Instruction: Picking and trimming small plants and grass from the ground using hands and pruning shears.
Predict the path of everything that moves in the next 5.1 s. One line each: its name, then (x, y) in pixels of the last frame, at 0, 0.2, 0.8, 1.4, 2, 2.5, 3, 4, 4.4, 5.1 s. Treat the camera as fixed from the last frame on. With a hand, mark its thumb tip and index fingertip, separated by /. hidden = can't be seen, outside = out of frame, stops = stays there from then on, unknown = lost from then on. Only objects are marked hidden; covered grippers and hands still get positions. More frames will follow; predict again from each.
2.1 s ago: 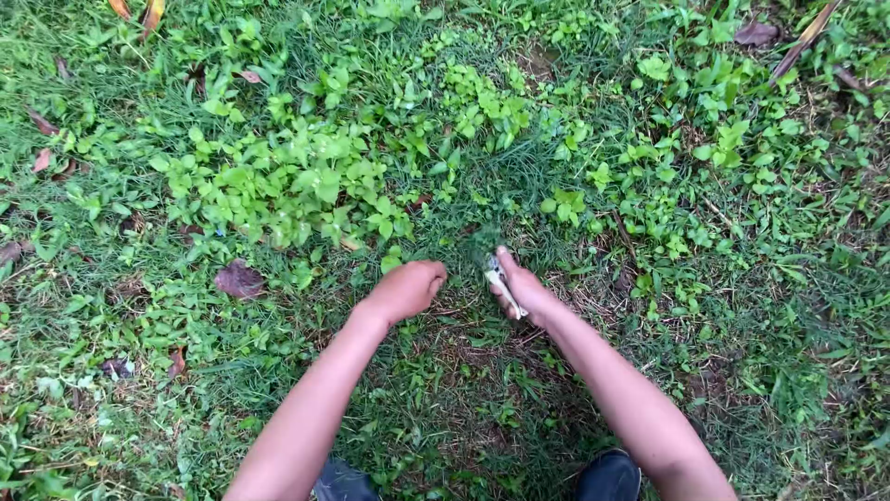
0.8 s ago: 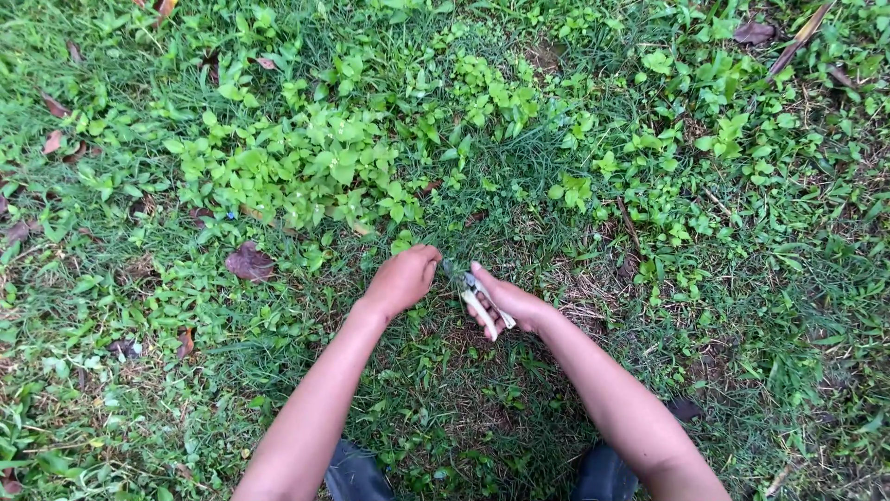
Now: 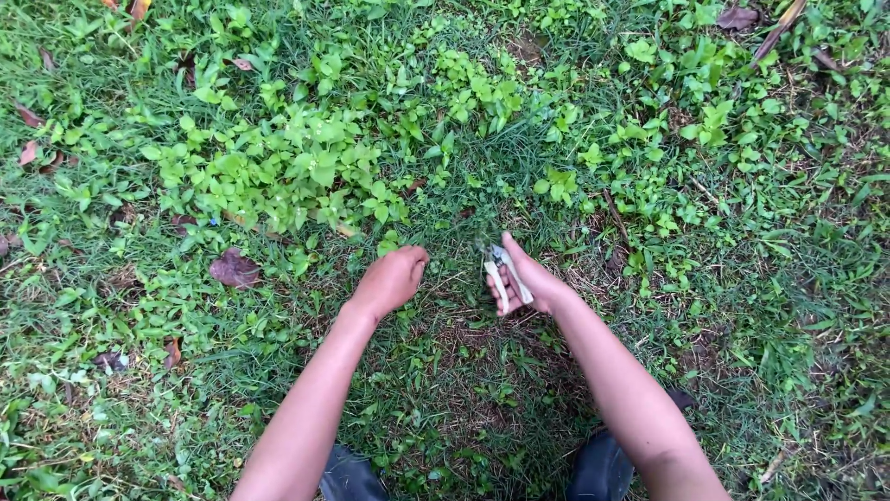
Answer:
pruning shears with cream handles: (501, 271) (474, 259) (481, 273) (469, 271) (452, 292) (549, 259) (503, 252) (497, 259) (484, 241) (489, 239)
left hand: (421, 262)/(426, 260) (423, 266)/(426, 264) (421, 264)/(426, 261) (419, 265)/(424, 263) (415, 265)/(420, 261) (485, 260)/(496, 253) (460, 220)/(463, 211) (444, 217)/(452, 203) (439, 218)/(447, 208) (437, 212)/(441, 205)
right hand: (503, 234)/(488, 284) (476, 230)/(476, 274) (482, 240)/(479, 284) (470, 243)/(472, 287) (444, 262)/(452, 304) (564, 234)/(536, 281) (510, 219)/(491, 267) (500, 232)/(498, 276) (487, 207)/(478, 248) (489, 205)/(487, 252)

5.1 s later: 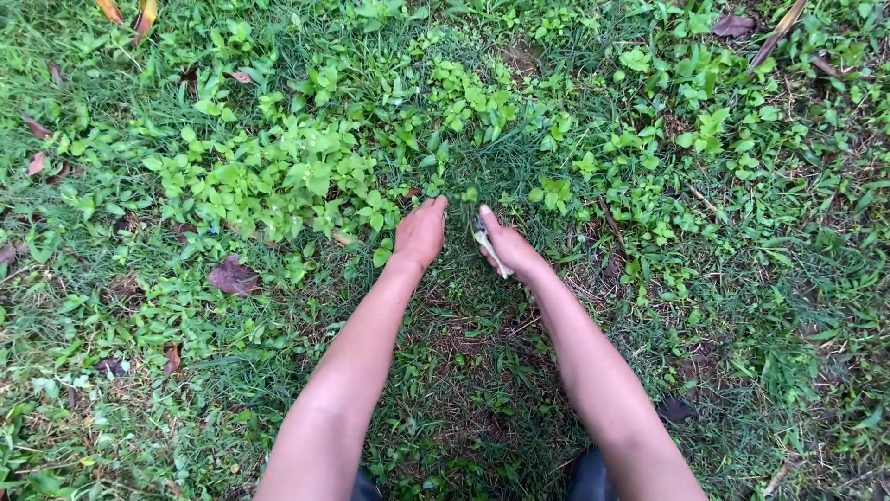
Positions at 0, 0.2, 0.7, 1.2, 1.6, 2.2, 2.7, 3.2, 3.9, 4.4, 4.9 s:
pruning shears with cream handles: (487, 242) (482, 260) (482, 254) (470, 255) (482, 272) (493, 295) (584, 276) (553, 268) (542, 267) (555, 268) (549, 265)
left hand: (435, 216)/(439, 208) (434, 215)/(438, 210) (421, 217)/(426, 207) (421, 222)/(420, 209) (453, 222)/(455, 200) (420, 281)/(416, 280) (530, 258)/(546, 245) (518, 234)/(524, 227) (500, 227)/(510, 219) (494, 221)/(501, 219) (490, 227)/(498, 221)
right hand: (486, 208)/(484, 255) (483, 225)/(476, 276) (483, 218)/(475, 265) (464, 226)/(469, 266) (489, 236)/(482, 287) (488, 272)/(498, 322) (602, 255)/(565, 294) (562, 243)/(534, 289) (550, 245)/(530, 278) (567, 244)/(537, 277) (566, 233)/(531, 277)

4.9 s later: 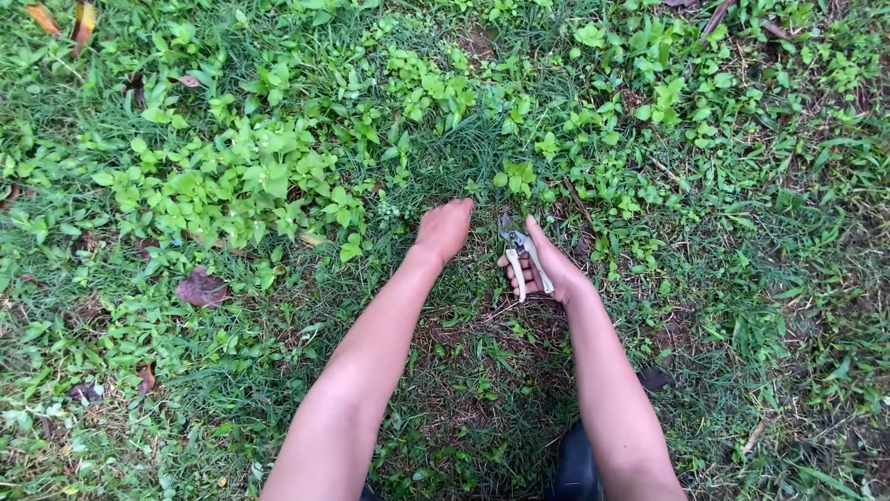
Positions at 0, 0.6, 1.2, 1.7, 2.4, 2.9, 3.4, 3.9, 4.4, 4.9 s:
pruning shears with cream handles: (520, 253) (506, 258) (500, 250) (509, 255) (491, 268) (493, 286) (467, 267) (435, 263) (441, 259) (452, 266)
left hand: (458, 220)/(467, 212) (460, 216)/(465, 214) (449, 214)/(456, 210) (444, 214)/(450, 209) (365, 251)/(388, 234) (407, 240)/(405, 201) (405, 238)/(399, 218) (404, 226)/(400, 215) (402, 221)/(400, 215) (396, 221)/(399, 218)
right hand: (533, 220)/(503, 267) (501, 239)/(487, 266) (499, 222)/(486, 261) (508, 225)/(501, 266) (486, 240)/(485, 282) (469, 265)/(485, 294) (465, 234)/(454, 280) (434, 224)/(416, 271) (438, 221)/(429, 265) (446, 231)/(438, 275)

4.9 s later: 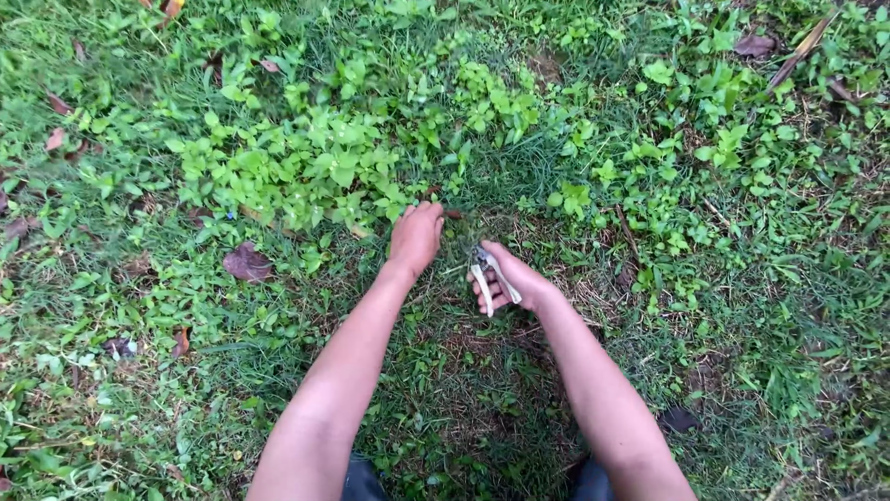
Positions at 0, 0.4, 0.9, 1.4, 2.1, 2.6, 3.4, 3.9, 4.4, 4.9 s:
pruning shears with cream handles: (487, 274) (476, 243) (469, 248) (469, 262) (467, 242) (448, 251) (481, 261) (455, 272) stops
left hand: (440, 223)/(442, 220) (438, 222)/(438, 220) (433, 221)/(434, 216) (432, 217)/(430, 212) (419, 217)/(417, 214) (407, 219)/(409, 213) (431, 239)/(424, 217) (408, 231)/(413, 224) (407, 221)/(406, 221) (399, 219)/(401, 218)
right hand: (487, 239)/(471, 281) (479, 209)/(465, 249) (469, 215)/(456, 256) (463, 226)/(455, 272) (464, 206)/(459, 249) (450, 211)/(440, 254) (489, 234)/(472, 276) (455, 232)/(437, 279) (448, 231)/(438, 278) (447, 239)/(441, 285)

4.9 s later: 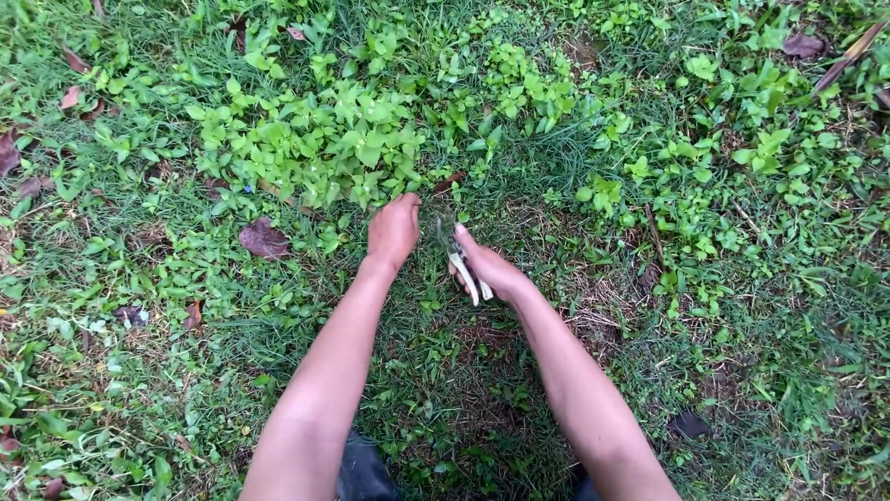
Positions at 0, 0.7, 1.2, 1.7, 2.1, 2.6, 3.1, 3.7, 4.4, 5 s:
pruning shears with cream handles: (462, 266) (465, 279) (500, 254) (478, 261) (460, 241) (452, 243) (451, 243) (450, 251) (461, 253) (458, 303)
left hand: (414, 205)/(416, 204) (459, 238)/(456, 246) (434, 214)/(423, 219) (422, 212)/(425, 206) (423, 205)/(425, 207) (423, 206)/(422, 204) (423, 206)/(424, 200) (418, 205)/(418, 207) (410, 204)/(411, 200) (372, 263)/(381, 268)
right hand: (461, 228)/(451, 274) (457, 283)/(443, 289) (514, 226)/(474, 245) (482, 226)/(461, 266) (457, 207)/(451, 248) (453, 203)/(442, 248) (449, 201)/(437, 249) (443, 214)/(430, 251) (455, 205)/(442, 253) (441, 277)/(451, 313)

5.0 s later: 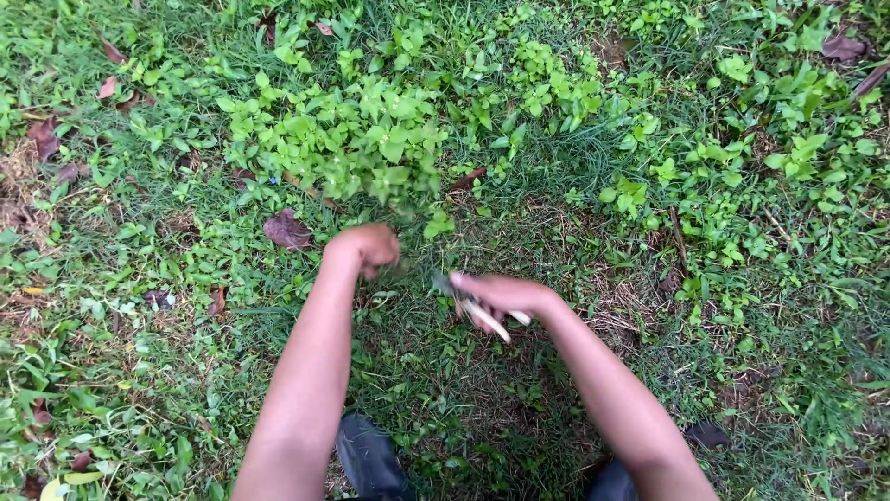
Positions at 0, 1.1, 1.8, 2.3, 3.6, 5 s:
pruning shears with cream handles: (471, 302) (487, 262) (483, 254) (472, 255) (454, 242) (429, 271)
left hand: (387, 258)/(396, 263) (297, 276)/(290, 267) (415, 207)/(415, 196) (420, 207)/(420, 198) (413, 207)/(415, 203) (370, 261)/(371, 265)
right hand: (456, 275)/(464, 312) (486, 235)/(464, 253) (486, 217)/(462, 250) (466, 214)/(458, 257) (447, 197)/(438, 248) (400, 237)/(422, 279)

